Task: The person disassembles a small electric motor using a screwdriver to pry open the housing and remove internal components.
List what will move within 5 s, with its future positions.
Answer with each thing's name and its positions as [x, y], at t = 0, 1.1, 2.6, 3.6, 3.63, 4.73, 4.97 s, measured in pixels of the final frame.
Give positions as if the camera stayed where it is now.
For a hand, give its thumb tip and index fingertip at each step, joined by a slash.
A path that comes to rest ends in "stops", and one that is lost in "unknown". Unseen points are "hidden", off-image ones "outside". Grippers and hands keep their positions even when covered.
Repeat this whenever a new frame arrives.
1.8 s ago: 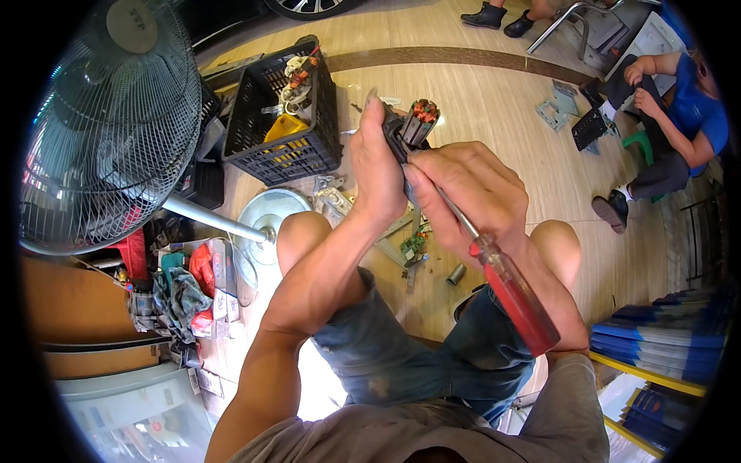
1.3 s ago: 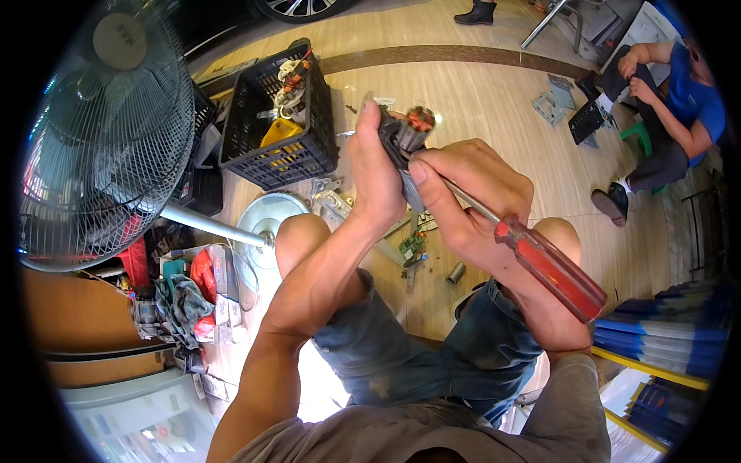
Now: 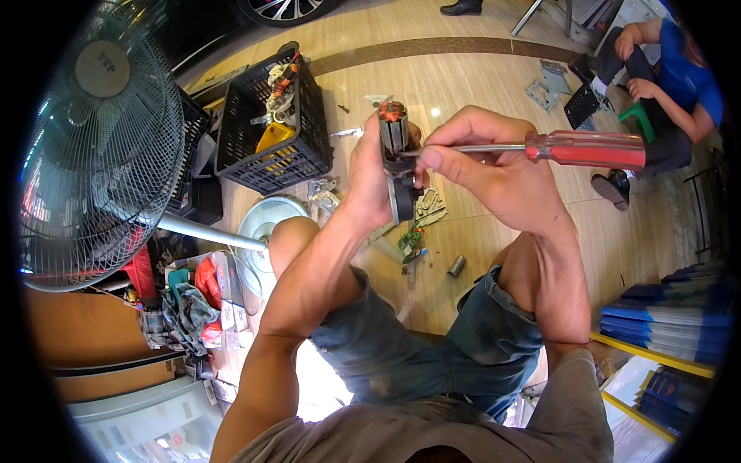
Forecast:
small electric motor with black gear housing and exposed rotor: [398, 162] [400, 160] [404, 162] [394, 155] [392, 152] [378, 162] [382, 166]
red-handled screwdriver: [537, 147] [530, 190] [525, 179] [495, 213] [499, 208] [451, 131] [424, 144]
left hand: [378, 103]/[408, 140] [370, 102]/[404, 125] [379, 106]/[409, 122] [365, 105]/[393, 116] [362, 106]/[388, 115] [353, 115]/[375, 139] [362, 119]/[378, 153]
right hand: [429, 155]/[430, 153] [421, 168]/[426, 157] [420, 166]/[426, 159] [414, 172]/[418, 163] [412, 172]/[416, 163] [424, 112]/[419, 114] [396, 143]/[404, 150]

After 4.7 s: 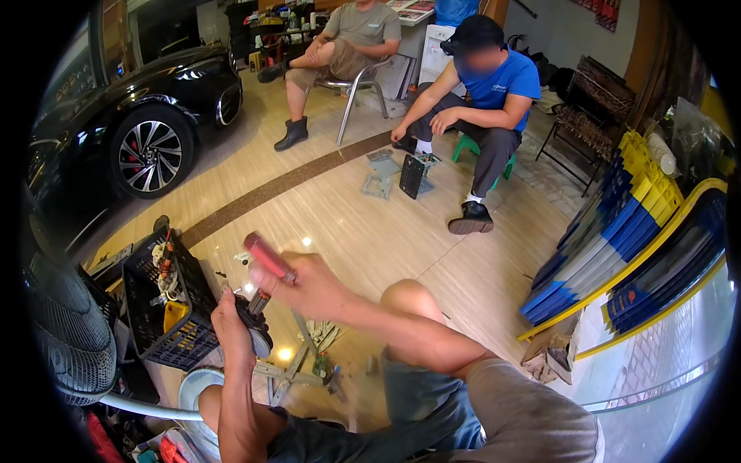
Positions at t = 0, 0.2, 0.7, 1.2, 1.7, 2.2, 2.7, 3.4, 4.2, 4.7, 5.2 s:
small electric motor with black gear housing and exposed rotor: [251, 315] [257, 316] [275, 318] [285, 332] [273, 315] [270, 311] [257, 314] [254, 323] [256, 329] [252, 331] [252, 334]
red-handled screwdriver: [285, 274] [277, 289] [292, 285] [313, 336] [308, 302] [313, 285] [322, 322] [318, 352] [319, 360] [316, 365] [310, 370]
left hand: [223, 285]/[246, 297] [231, 285]/[253, 307] [254, 290]/[261, 309] [272, 300]/[283, 323] [255, 278]/[264, 298] [247, 276]/[266, 300] [220, 286]/[251, 295] [214, 295]/[251, 301] [225, 306]/[240, 307] [216, 315]/[237, 310] [206, 314]/[238, 311]
right hand: [259, 272]/[262, 271] [256, 297]/[268, 298] [278, 292]/[293, 310] [291, 326]/[309, 324] [292, 305]/[292, 301] [280, 296]/[283, 289] [283, 329]/[270, 298] [281, 347]/[261, 316] [281, 343]/[264, 320] [281, 344]/[263, 323] [276, 347]/[259, 325]

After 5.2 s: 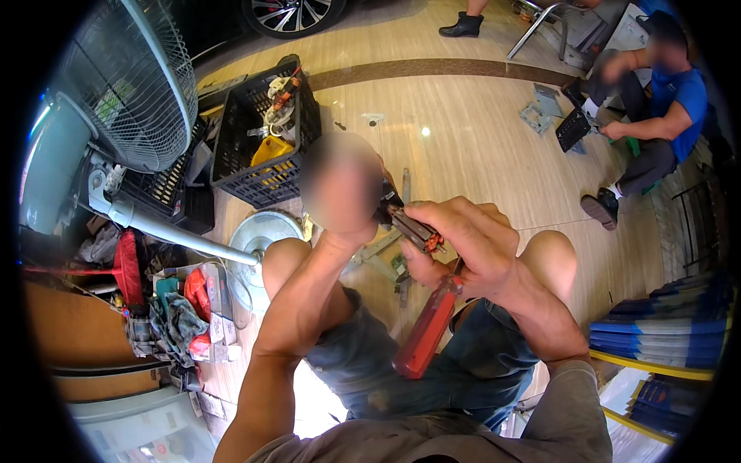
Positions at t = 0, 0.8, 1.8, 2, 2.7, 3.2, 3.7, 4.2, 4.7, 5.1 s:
small electric motor with black gear housing and exposed rotor: [390, 208] [385, 203] [382, 185] [381, 185] [400, 192] [398, 201] [397, 204] [399, 197] [384, 197] [392, 197]
red-handled screwdriver: [449, 287] [437, 259] [426, 224] [425, 223] [433, 188] [439, 182] [431, 188] [493, 147] [491, 147] [501, 147]
left hand: [338, 161]/[374, 172] [335, 153]/[354, 166] [353, 145]/[369, 168] [354, 144]/[371, 167] [393, 145]/[392, 167] [398, 157]/[389, 183] [391, 158]/[401, 188] [388, 146]/[403, 175] [369, 138]/[388, 175] [380, 135]/[402, 173]
right hand: [415, 238]/[419, 204] [404, 226]/[410, 194] [396, 205]/[409, 186] [396, 205]/[410, 185] [414, 189]/[424, 181] [418, 192]/[424, 201] [414, 194]/[425, 196] [467, 146]/[459, 155] [472, 153]/[462, 160] [486, 143]/[473, 145]

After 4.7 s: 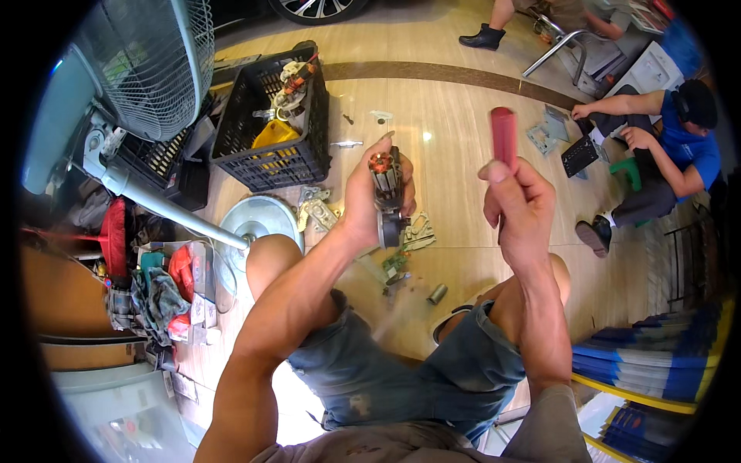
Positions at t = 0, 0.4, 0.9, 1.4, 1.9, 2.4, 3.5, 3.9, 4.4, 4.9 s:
small electric motor with black gear housing and exposed rotor: [389, 199] [397, 200] [397, 192] [399, 201] [390, 195] [392, 196] [401, 191] [404, 192] [404, 187] [406, 185]
red-handled screwdriver: [506, 166] [518, 167] [504, 184] [635, 245] [522, 248] [515, 232] [483, 251] [486, 270] [450, 283] [451, 306]
left hand: [382, 137]/[397, 178] [394, 136]/[412, 178] [385, 134]/[409, 171] [385, 137]/[410, 178] [374, 139]/[398, 171] [374, 134]/[396, 173] [379, 131]/[404, 165] [379, 130]/[405, 164] [387, 131]/[410, 167] [387, 136]/[405, 160]
right hand: [487, 169]/[474, 174] [504, 162]/[489, 160] [489, 169]/[495, 163] [636, 196]/[606, 164] [449, 222]/[453, 198] [458, 220]/[446, 201] [424, 225]/[420, 207] [417, 237]/[417, 216] [394, 241]/[402, 215] [400, 250]/[416, 223]

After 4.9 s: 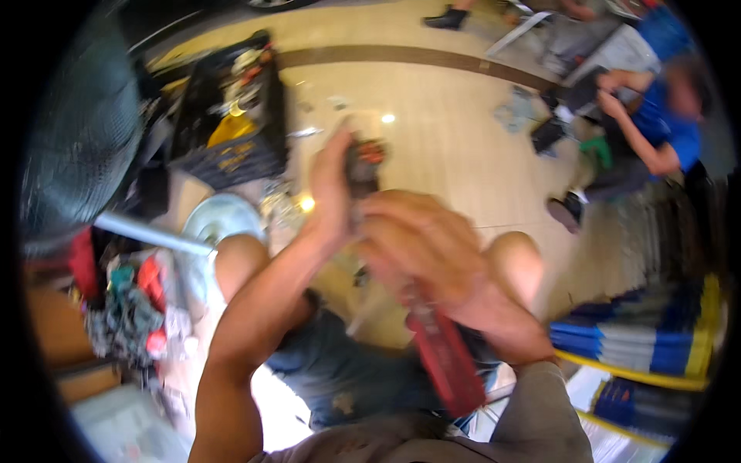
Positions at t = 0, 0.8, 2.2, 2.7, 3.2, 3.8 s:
small electric motor with black gear housing and exposed rotor: [362, 176] [319, 167] [337, 169] [334, 178] [339, 178] [339, 165]
red-handled screwdriver: [421, 310] [361, 258] [431, 210] [425, 175] [392, 193] [365, 204]
left hand: [338, 125]/[359, 149] [300, 122]/[315, 150] [324, 135]/[340, 161] [318, 138]/[335, 166] [318, 137]/[337, 163] [304, 134]/[336, 156]
right hand: [359, 252]/[372, 223] [335, 233]/[344, 209] [397, 185]/[390, 181] [398, 162]/[389, 182] [368, 174]/[372, 188] [355, 189]/[370, 185]

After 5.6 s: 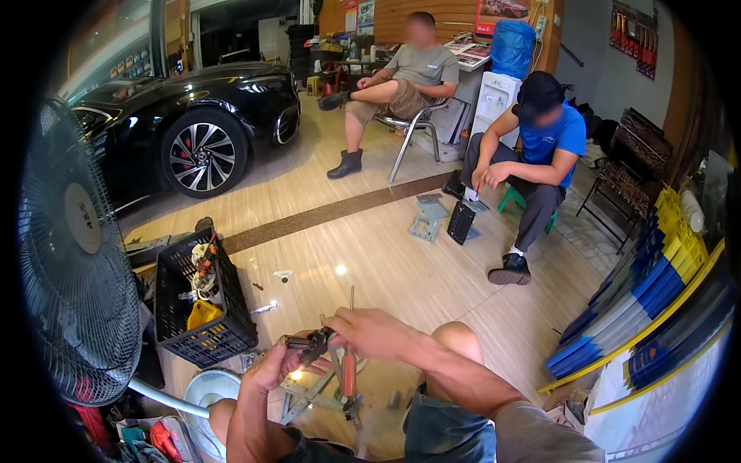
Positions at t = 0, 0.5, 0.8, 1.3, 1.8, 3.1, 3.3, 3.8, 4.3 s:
small electric motor with black gear housing and exposed rotor: [315, 344] [314, 343] [312, 340] [309, 343] [300, 337] [280, 333] [277, 333] stops
red-handled screwdriver: [350, 350] [351, 351] [350, 346] [349, 342] hidden [330, 355] [328, 356] [331, 360] [319, 374]
left hand: [281, 340]/[321, 334] [280, 341]/[321, 324] [287, 324]/[322, 318] [281, 303]/[321, 313] [244, 304]/[286, 288] [225, 312]/[268, 271] [223, 314]/[265, 271] [227, 334]/[262, 273] [234, 331]/[257, 277]
right hand: [339, 342]/[331, 324] [338, 341]/[326, 322] [342, 339]/[333, 324] [327, 335]/[330, 334] [317, 326]/[322, 335] [301, 333]/[306, 336] [300, 336]/[306, 336] [300, 338]/[300, 334] [296, 346]/[297, 329]

